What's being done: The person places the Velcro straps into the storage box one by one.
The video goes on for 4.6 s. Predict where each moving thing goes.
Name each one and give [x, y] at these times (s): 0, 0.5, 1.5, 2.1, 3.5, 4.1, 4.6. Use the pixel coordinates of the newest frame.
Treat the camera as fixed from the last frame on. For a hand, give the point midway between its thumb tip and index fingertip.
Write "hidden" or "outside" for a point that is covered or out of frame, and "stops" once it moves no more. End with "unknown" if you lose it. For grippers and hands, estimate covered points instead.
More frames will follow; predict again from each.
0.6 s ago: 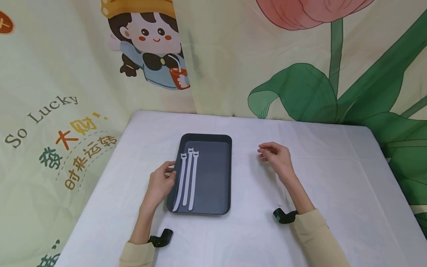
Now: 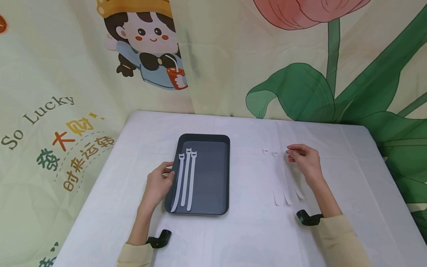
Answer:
white Velcro strap: [292, 176] [292, 176] [293, 176] [292, 175] [285, 174] [267, 171] [252, 170]
right hand: [276, 149] [281, 147] [279, 149] [280, 148] [269, 141] [255, 139] [243, 139]

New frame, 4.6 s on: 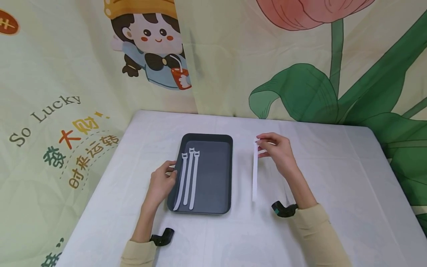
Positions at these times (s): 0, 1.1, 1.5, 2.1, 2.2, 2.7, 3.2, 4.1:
white Velcro strap: [255, 170] [228, 172] [221, 171] [212, 171] [212, 171] [208, 172] [205, 174] [203, 177]
right hand: [246, 139] [221, 140] [214, 140] [204, 141] [203, 142] [199, 142] [195, 144] [193, 150]

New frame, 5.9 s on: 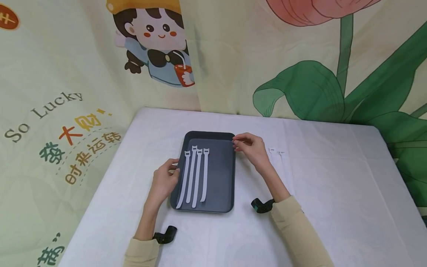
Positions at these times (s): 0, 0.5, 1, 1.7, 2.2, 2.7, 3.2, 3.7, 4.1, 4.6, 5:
white Velcro strap: [286, 177] [286, 177] [286, 177] [286, 177] [286, 177] [288, 177] [284, 175] [275, 171] [269, 169] [257, 166] [243, 165]
right hand: [223, 140] [244, 143] [266, 144] [271, 145] [272, 149] [273, 148] [269, 143] [259, 139] [252, 137] [238, 133] [227, 131]

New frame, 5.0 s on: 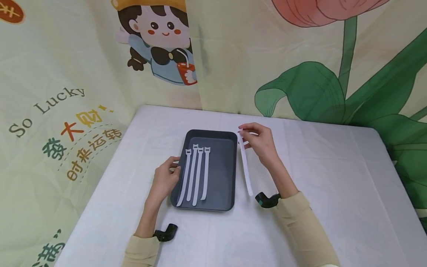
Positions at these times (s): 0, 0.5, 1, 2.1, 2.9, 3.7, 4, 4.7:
white Velcro strap: [245, 164] [230, 164] [219, 167] [212, 168] stops
right hand: [229, 130] [218, 131] [210, 137] [203, 139] [204, 145] [208, 140] [213, 138] [246, 138]

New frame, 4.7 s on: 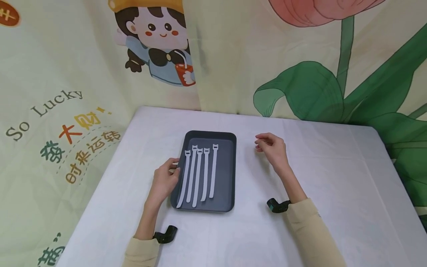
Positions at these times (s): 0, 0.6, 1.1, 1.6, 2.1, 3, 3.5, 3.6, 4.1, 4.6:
white Velcro strap: [275, 174] [275, 174] [275, 174] [276, 175] [274, 174] [259, 169] [247, 166] [244, 166] [229, 163] [221, 165]
right hand: [245, 139] [265, 140] [264, 142] [264, 147] [261, 144] [248, 135] [235, 131] [232, 131] [216, 129] [211, 133]

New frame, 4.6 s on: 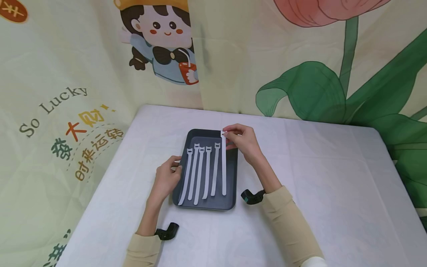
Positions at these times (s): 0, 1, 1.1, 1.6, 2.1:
right hand: [214, 132] [210, 137] [211, 138] [212, 141] [213, 142]

